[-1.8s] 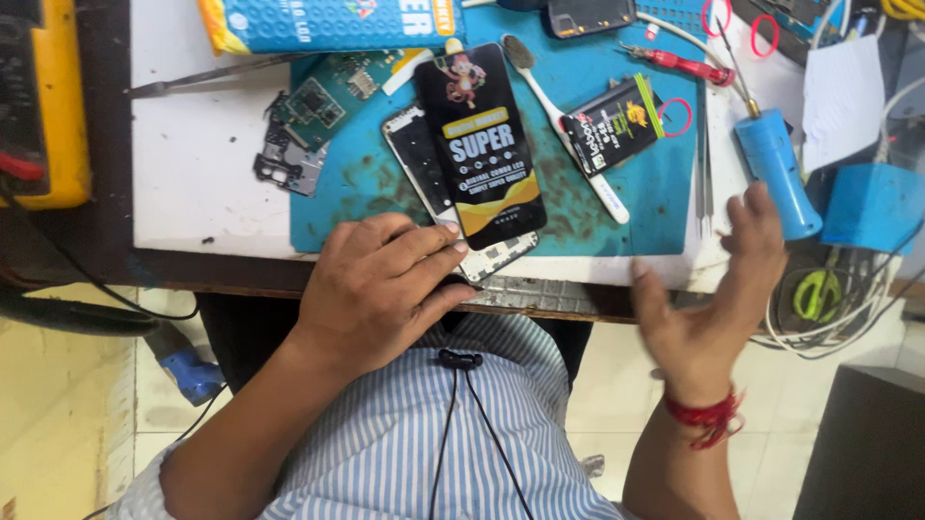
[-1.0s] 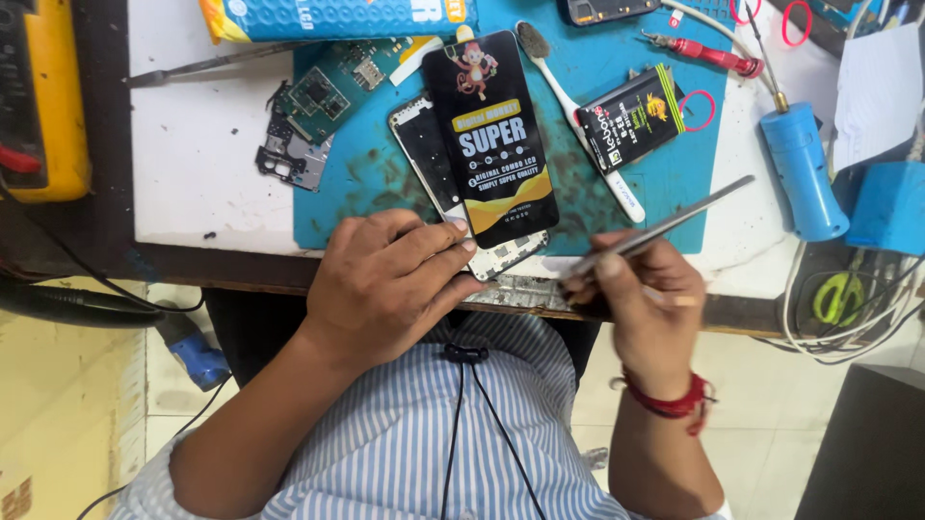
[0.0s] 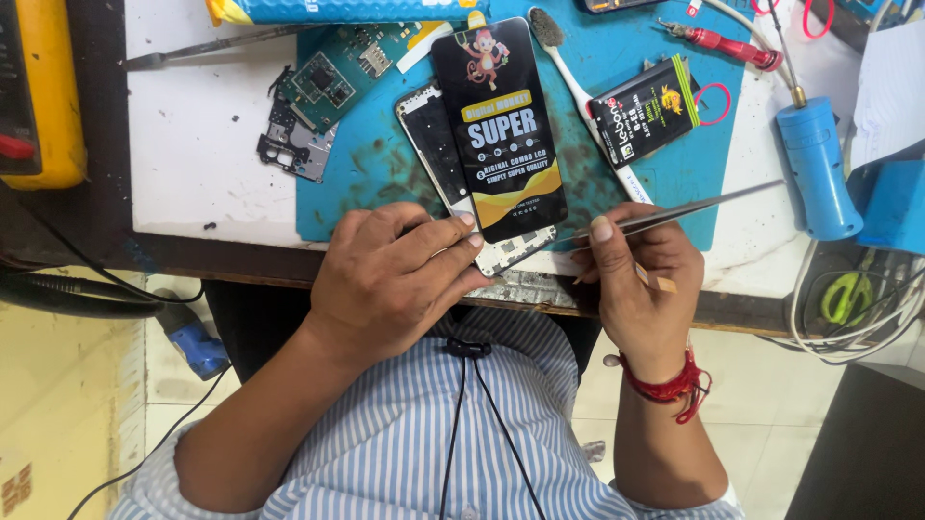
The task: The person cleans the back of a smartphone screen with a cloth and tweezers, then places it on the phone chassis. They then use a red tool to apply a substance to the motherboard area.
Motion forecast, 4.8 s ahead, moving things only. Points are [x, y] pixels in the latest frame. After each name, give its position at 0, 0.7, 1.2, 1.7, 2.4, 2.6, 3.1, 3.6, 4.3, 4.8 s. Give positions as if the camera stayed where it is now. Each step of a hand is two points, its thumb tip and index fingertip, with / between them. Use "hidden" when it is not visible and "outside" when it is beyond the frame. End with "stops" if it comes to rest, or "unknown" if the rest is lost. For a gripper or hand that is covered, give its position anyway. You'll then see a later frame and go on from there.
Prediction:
metal tweezers: [668, 215] [696, 267] [703, 297] [687, 294] [618, 277] [607, 294] [592, 301] [577, 275] [579, 274] [574, 250]
phone screen with SUPER film: [500, 130] [500, 130] [460, 157] [462, 165] [423, 195] stops
smartphone chassis: [468, 182] [465, 184] [467, 181] [481, 180] [449, 190] [459, 193] stops
left hand: [484, 281]/[479, 238] [464, 299]/[513, 176] [429, 227]/[532, 139] [462, 235]/[517, 120] [473, 249]/[443, 129] [514, 248]/[487, 126] [514, 238]/[483, 131] [516, 236]/[488, 130] [519, 238]/[493, 140] [518, 238]/[492, 138]
right hand: [599, 225]/[598, 224] [642, 248]/[637, 239] [654, 270]/[661, 254] [655, 268]/[664, 248] [587, 240]/[608, 211] [580, 247]/[590, 220] [566, 252]/[572, 234] [562, 233]/[565, 207] [560, 214]/[564, 189] [554, 199]/[560, 175]

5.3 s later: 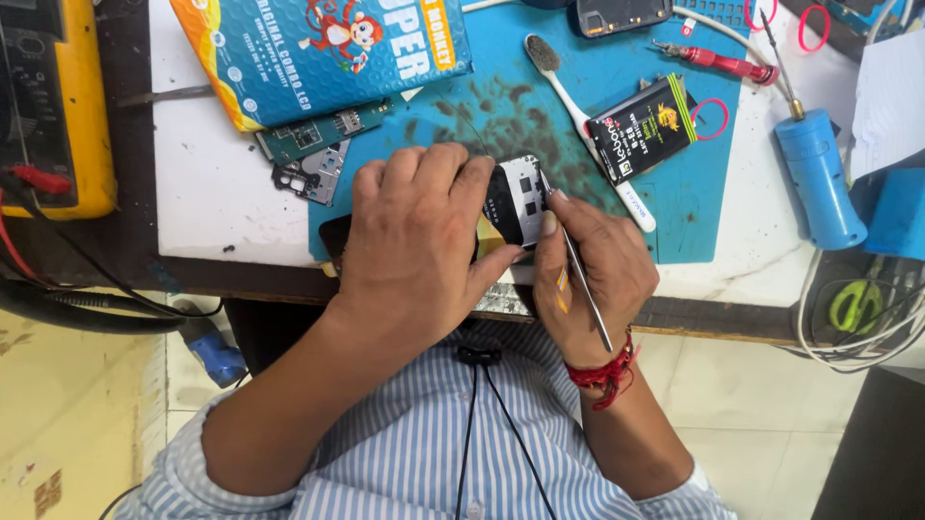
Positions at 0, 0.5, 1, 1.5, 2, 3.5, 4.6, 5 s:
metal tweezers: [575, 263] [568, 253] [568, 259] [575, 255] [574, 262] [575, 282] [623, 300] [723, 217]
right hand: [552, 218]/[560, 199] [546, 210]/[550, 188] [547, 213]/[553, 192] [544, 206]/[550, 180] [539, 207]/[546, 181] [557, 233]/[560, 216] [572, 253]/[574, 241] [681, 213]/[681, 251]

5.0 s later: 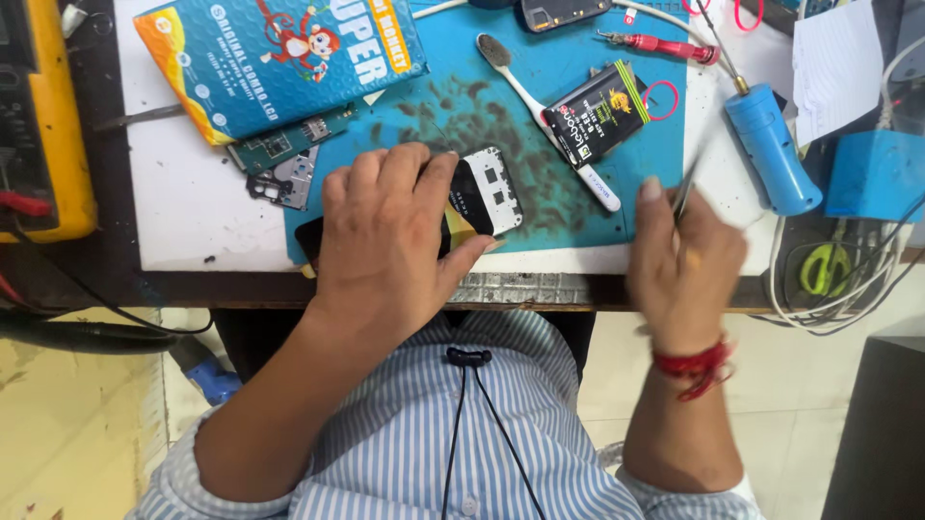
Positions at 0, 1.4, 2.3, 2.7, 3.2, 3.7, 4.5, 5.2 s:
metal tweezers: [684, 188] [703, 127] stops
blue padded LCD package: [282, 52] outside [145, 29] stops
stained yellow cloth: hidden hidden hidden hidden [744, 192] [514, 201] [518, 220] [521, 201]
left hand: [484, 247]/[446, 157] [221, 110]/[153, 16] [450, 260]/[421, 148] [457, 256]/[424, 141] [470, 254]/[432, 143] [472, 249]/[435, 141] [473, 249]/[442, 156] [476, 249]/[443, 158]
right hand: [644, 187]/[648, 225] [571, 199]/[591, 193] [810, 138]/[815, 136] [824, 137]/[829, 137] [816, 150]/[802, 156] [518, 206]/[530, 195] [513, 166]/[523, 166] [509, 169]/[524, 177]

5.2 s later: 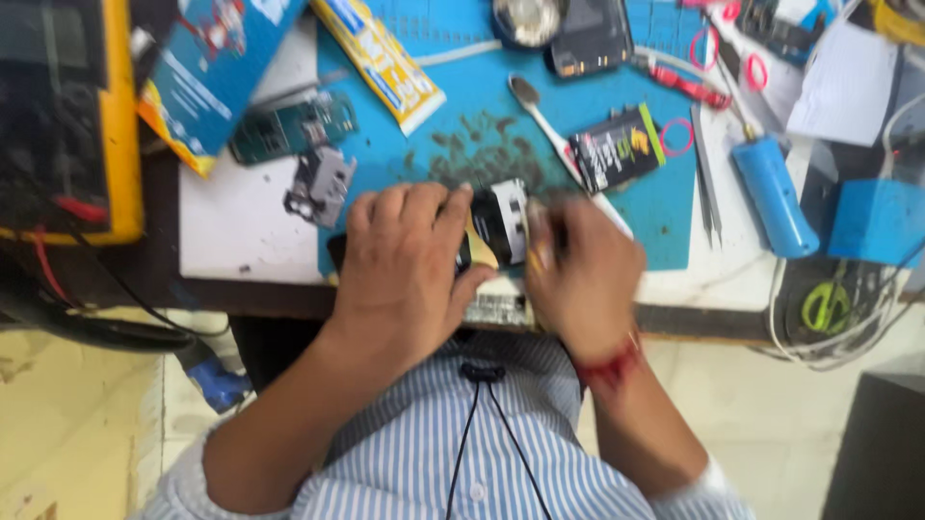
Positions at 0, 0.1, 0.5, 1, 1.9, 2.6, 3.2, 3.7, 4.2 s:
stained yellow cloth: [536, 231] [523, 214] [514, 202] [529, 304] [513, 218] [521, 233] [526, 236] [528, 257] [558, 294]
right hand: [527, 201]/[540, 209] [528, 189]/[539, 195] [520, 183]/[532, 189] [544, 267]/[557, 262] [526, 222]/[506, 183] [522, 199]/[511, 179] [526, 192]/[526, 182] [520, 184]/[534, 182] [601, 253]/[599, 253]

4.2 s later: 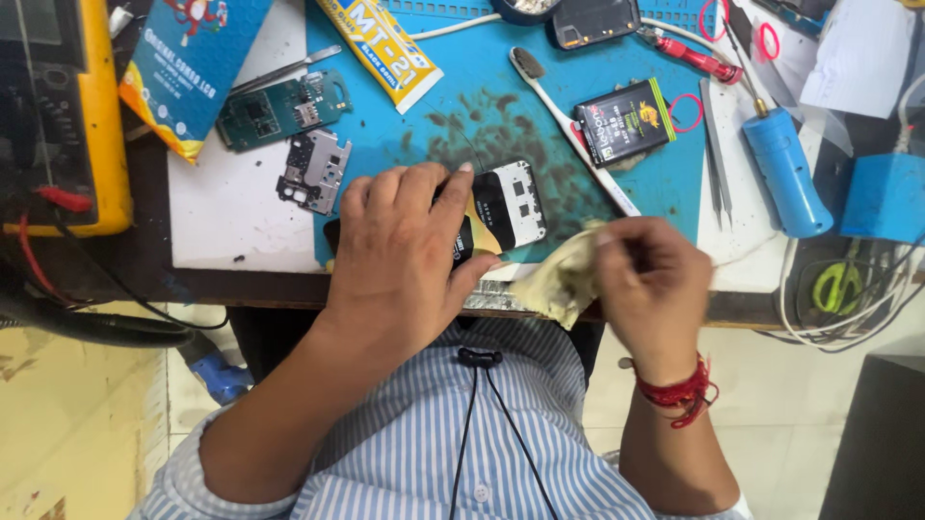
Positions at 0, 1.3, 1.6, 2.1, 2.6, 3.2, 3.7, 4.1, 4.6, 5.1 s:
phone screen with SUPER film: [419, 227] [445, 236] [444, 237] [425, 231] [429, 237] [439, 241] [459, 243] [485, 233] [508, 227] [521, 227]
smartphone chassis: [449, 220] [485, 223] [477, 222] [450, 213] [462, 219] [469, 226] [496, 229] [520, 225] [516, 223] [525, 219]
stained yellow cloth: [561, 277] [524, 265] [522, 263] [622, 244] [681, 183] stops
left hand: [491, 265]/[466, 169] [498, 262]/[495, 183] [490, 260]/[485, 192] [464, 254]/[434, 194] [474, 258]/[435, 224] [476, 269]/[439, 236] [513, 287]/[454, 214] [528, 273]/[508, 221] [526, 277]/[516, 210] [519, 287]/[501, 232]
right hand: [605, 234]/[603, 235] [566, 222]/[559, 216] [557, 214]/[561, 202] [690, 198]/[683, 211] [558, 227]/[558, 217] [574, 214]/[571, 225] [588, 280]/[583, 209] [547, 257]/[596, 209] [598, 230]/[591, 207] [626, 230]/[608, 216]

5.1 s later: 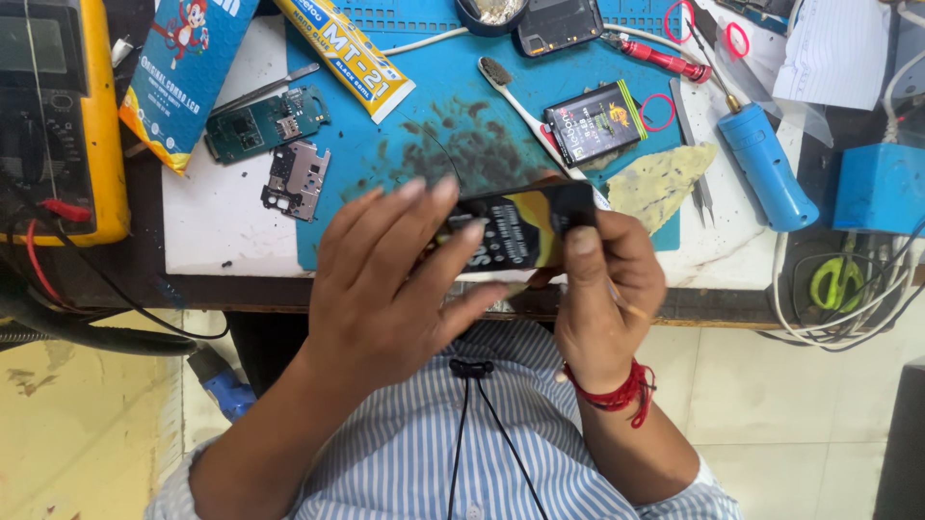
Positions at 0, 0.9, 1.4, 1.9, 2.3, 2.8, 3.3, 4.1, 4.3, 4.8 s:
smartphone chassis: [487, 227] [450, 239] [470, 269] [488, 293] [483, 293] [483, 288] [483, 284] [459, 285] [424, 282] [412, 285]
left hand: [487, 295]/[459, 240] [425, 272]/[461, 249] [437, 296]/[474, 303] [456, 304]/[475, 276] [453, 294]/[471, 282] [458, 293]/[472, 272] [457, 296]/[469, 269] [431, 284]/[456, 267] [396, 273]/[416, 255] [419, 286]/[450, 246]
right hand: [587, 233]/[572, 221] [455, 352]/[483, 262] [459, 291]/[506, 226] [467, 283]/[506, 212] [489, 276]/[521, 197] [487, 268]/[530, 193] [481, 269]/[527, 190] [541, 235]/[580, 174] [713, 146]/[847, 98] [606, 157]/[601, 68]

